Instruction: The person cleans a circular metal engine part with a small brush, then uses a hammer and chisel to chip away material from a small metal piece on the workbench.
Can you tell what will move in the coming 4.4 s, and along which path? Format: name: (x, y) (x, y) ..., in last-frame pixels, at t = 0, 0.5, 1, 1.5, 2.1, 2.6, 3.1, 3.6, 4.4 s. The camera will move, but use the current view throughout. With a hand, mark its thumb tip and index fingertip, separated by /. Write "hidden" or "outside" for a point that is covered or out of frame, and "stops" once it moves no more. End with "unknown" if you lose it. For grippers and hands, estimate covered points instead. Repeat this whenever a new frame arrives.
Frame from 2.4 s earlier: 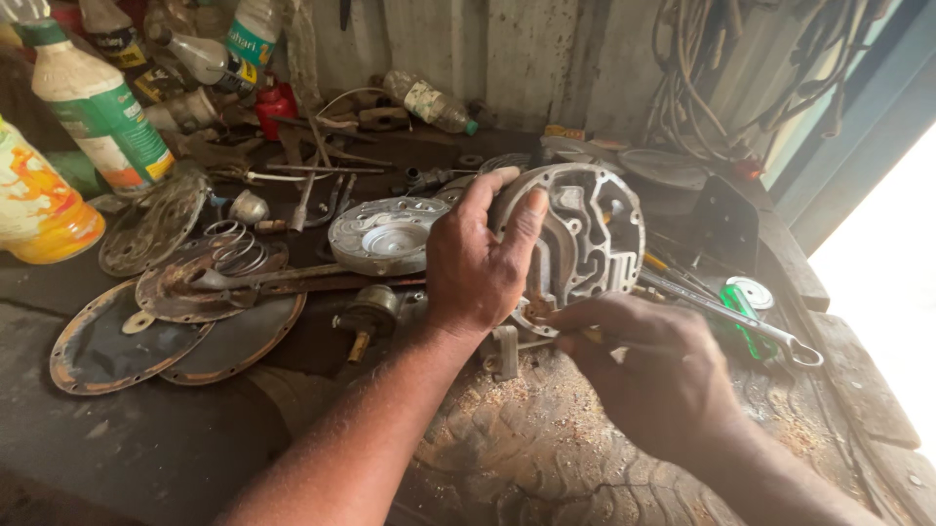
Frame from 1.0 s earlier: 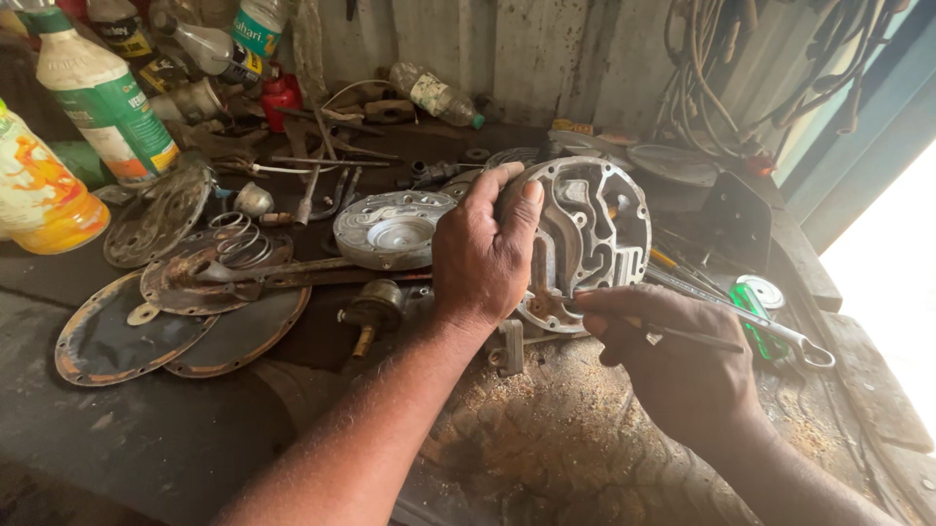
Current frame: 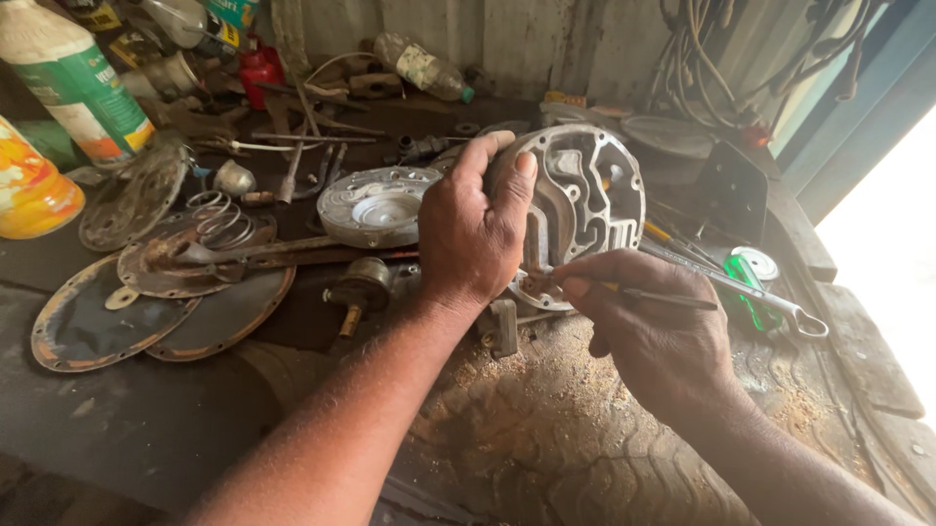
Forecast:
thin metal scraping tool: (629, 292) (635, 298) (615, 316) (597, 343) (621, 330) (630, 312) (643, 324) (642, 326) (663, 315)
right hand: (569, 291)/(559, 282) (568, 287)/(572, 277) (549, 298)/(546, 290) (543, 318)/(531, 302) (566, 325)/(549, 296) (564, 298)/(562, 281) (573, 308)/(571, 287) (576, 311)/(572, 296) (591, 302)/(589, 289)

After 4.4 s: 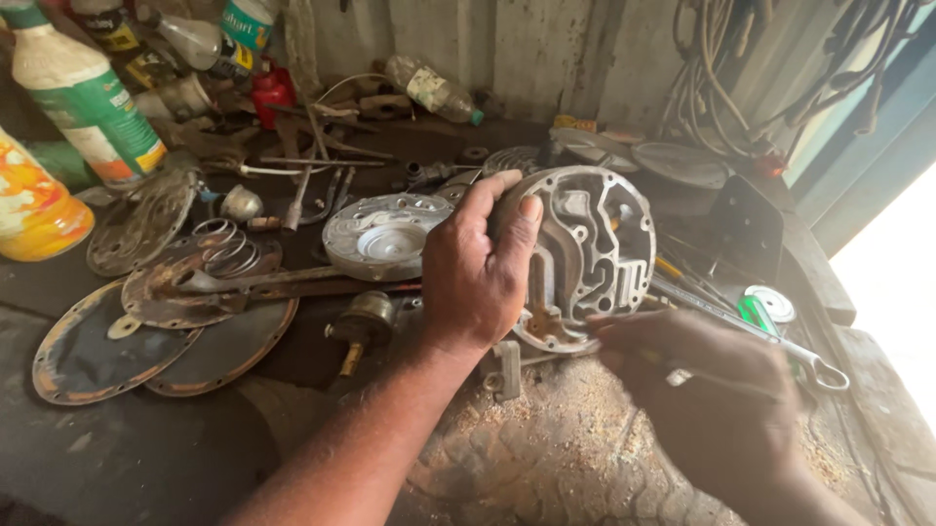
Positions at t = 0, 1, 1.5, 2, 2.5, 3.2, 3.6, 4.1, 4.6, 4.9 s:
thin metal scraping tool: (680, 365) (689, 364) (669, 369) (662, 338) (691, 330) (669, 335) (688, 322) (670, 348) (648, 377) (654, 373)
right hand: (604, 347)/(602, 333) (619, 357)/(604, 344) (604, 359)/(594, 345) (608, 348)/(605, 336) (632, 349)/(615, 346) (607, 342)/(592, 342) (632, 329)/(624, 323) (608, 342)/(604, 330) (598, 349)/(588, 345) (606, 349)/(598, 349)

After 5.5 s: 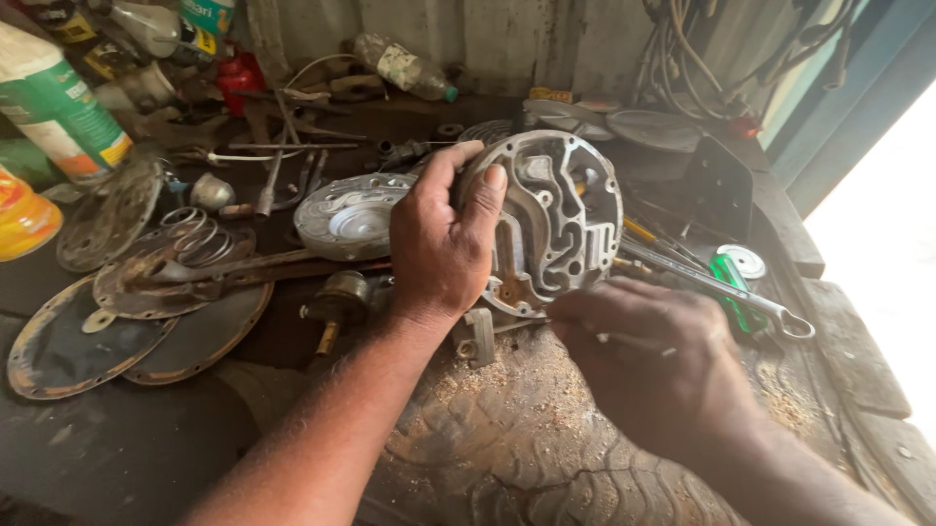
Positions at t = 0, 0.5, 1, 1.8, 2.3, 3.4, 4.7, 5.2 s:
thin metal scraping tool: (607, 336) (614, 319) (601, 369) (630, 293) (620, 300) (591, 349) (604, 387) (610, 331)
left hand: (496, 165)/(479, 148) (492, 165)/(477, 150) (496, 166)/(478, 148) (501, 160)/(486, 139) (516, 172)/(498, 139) (497, 169)/(487, 143) (496, 164)/(488, 137) (503, 175)/(493, 139)
right hand: (553, 315)/(542, 309) (555, 313)/(552, 299) (537, 335)/(521, 322) (560, 285)/(558, 284) (563, 303)/(564, 300) (527, 333)/(524, 318) (537, 347)/(520, 344) (552, 327)/(536, 317)

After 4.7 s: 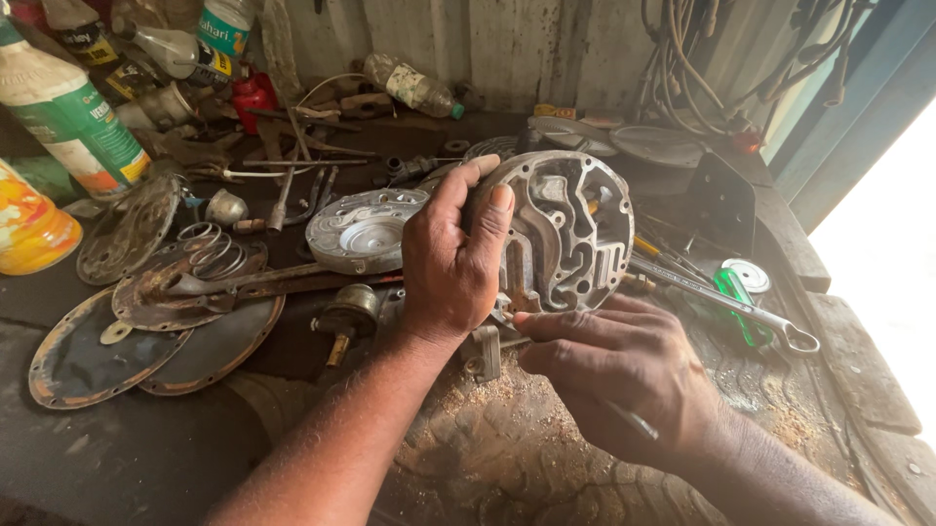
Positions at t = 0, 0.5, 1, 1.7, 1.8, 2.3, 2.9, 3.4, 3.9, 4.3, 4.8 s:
thin metal scraping tool: (611, 405) (617, 349) (600, 359) (606, 372) (600, 372) (608, 381) (614, 381) (590, 386) (595, 405) (592, 412) (600, 401)
left hand: (504, 187)/(496, 161) (511, 198)/(501, 163) (499, 189)/(494, 165) (486, 184)/(489, 172) (486, 184)/(489, 174) (492, 183)/(492, 167) (484, 184)/(488, 177) (505, 188)/(491, 171) stops
right hand: (545, 364)/(528, 361) (559, 345)/(544, 335) (550, 356)/(541, 348) (544, 349)/(535, 338) (544, 350)/(534, 334) (549, 337)/(526, 339) (555, 355)/(539, 343) (546, 356)/(525, 346) (529, 358)/(511, 355) (543, 375)/(517, 359) (549, 375)/(531, 360)

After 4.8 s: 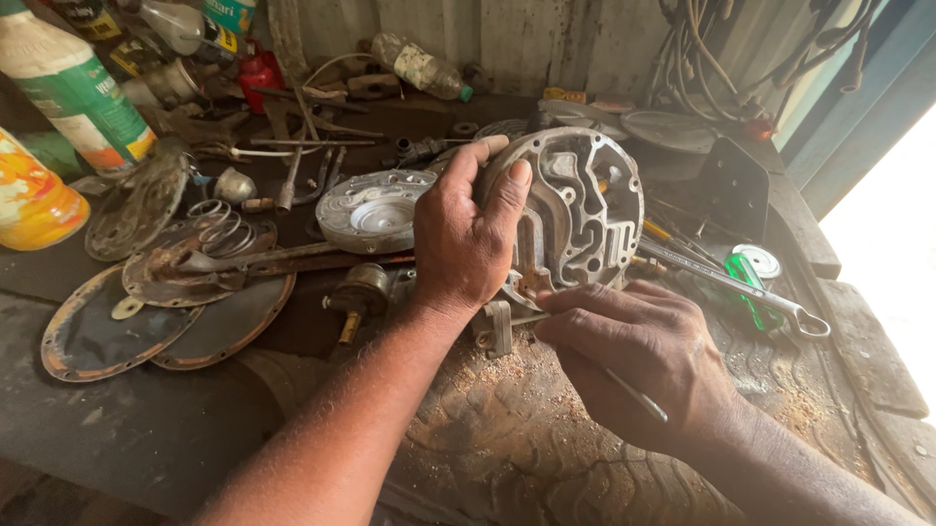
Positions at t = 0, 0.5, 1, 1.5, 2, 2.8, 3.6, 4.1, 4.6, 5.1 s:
thin metal scraping tool: (611, 376) (600, 386) (606, 367) (604, 380) (615, 333) (610, 352) (625, 328) (612, 336) (600, 358) (607, 351)
left hand: (525, 163)/(504, 144) (525, 163)/(504, 143) (526, 164)/(505, 145) (527, 165)/(504, 143) (543, 173)/(518, 141) (535, 171)/(514, 143) (540, 172)/(519, 141) (539, 173)/(516, 141) (532, 165)/(511, 135) (527, 170)/(508, 144)
right hand: (559, 350)/(542, 335) (561, 355)/(543, 341) (558, 340)/(537, 324) (547, 338)/(539, 331) (559, 330)/(553, 307) (548, 327)/(547, 321) (554, 324)/(552, 314) (557, 325)/(554, 306) (547, 340)/(543, 323) (544, 314)/(536, 316)

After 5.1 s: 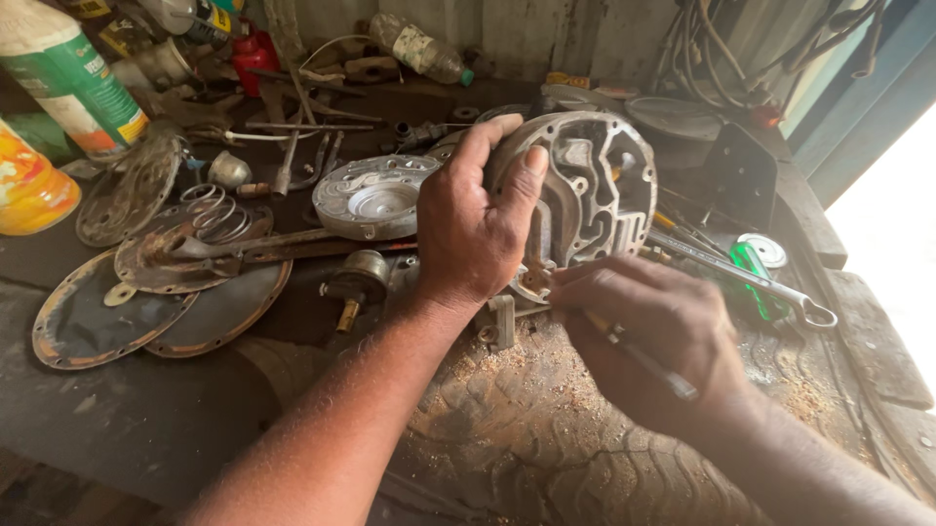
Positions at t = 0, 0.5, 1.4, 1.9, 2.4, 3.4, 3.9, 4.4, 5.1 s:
round metal engine housing with channels: (575, 200) (577, 198) (579, 200) (578, 200) (576, 195) (604, 203) (628, 212) (668, 208) (495, 164)
thin metal scraping tool: (619, 339) (624, 365) (628, 342) (617, 342) (622, 361) (657, 312) (759, 297) (759, 303) (672, 319)
left hand: (537, 150)/(517, 124) (537, 146)/(517, 123) (541, 142)/(520, 117) (538, 145)/(519, 124) (534, 143)/(515, 122) (572, 172)/(556, 119) (602, 214)/(596, 139) (645, 246)/(642, 171) (467, 102)/(443, 71)
right hand: (554, 301)/(545, 303) (566, 326)/(552, 317) (560, 321)/(560, 308) (554, 324)/(549, 304) (567, 334)/(556, 320) (586, 300)/(590, 281) (660, 261)/(671, 257) (656, 270)/(672, 255) (600, 305)/(588, 273)

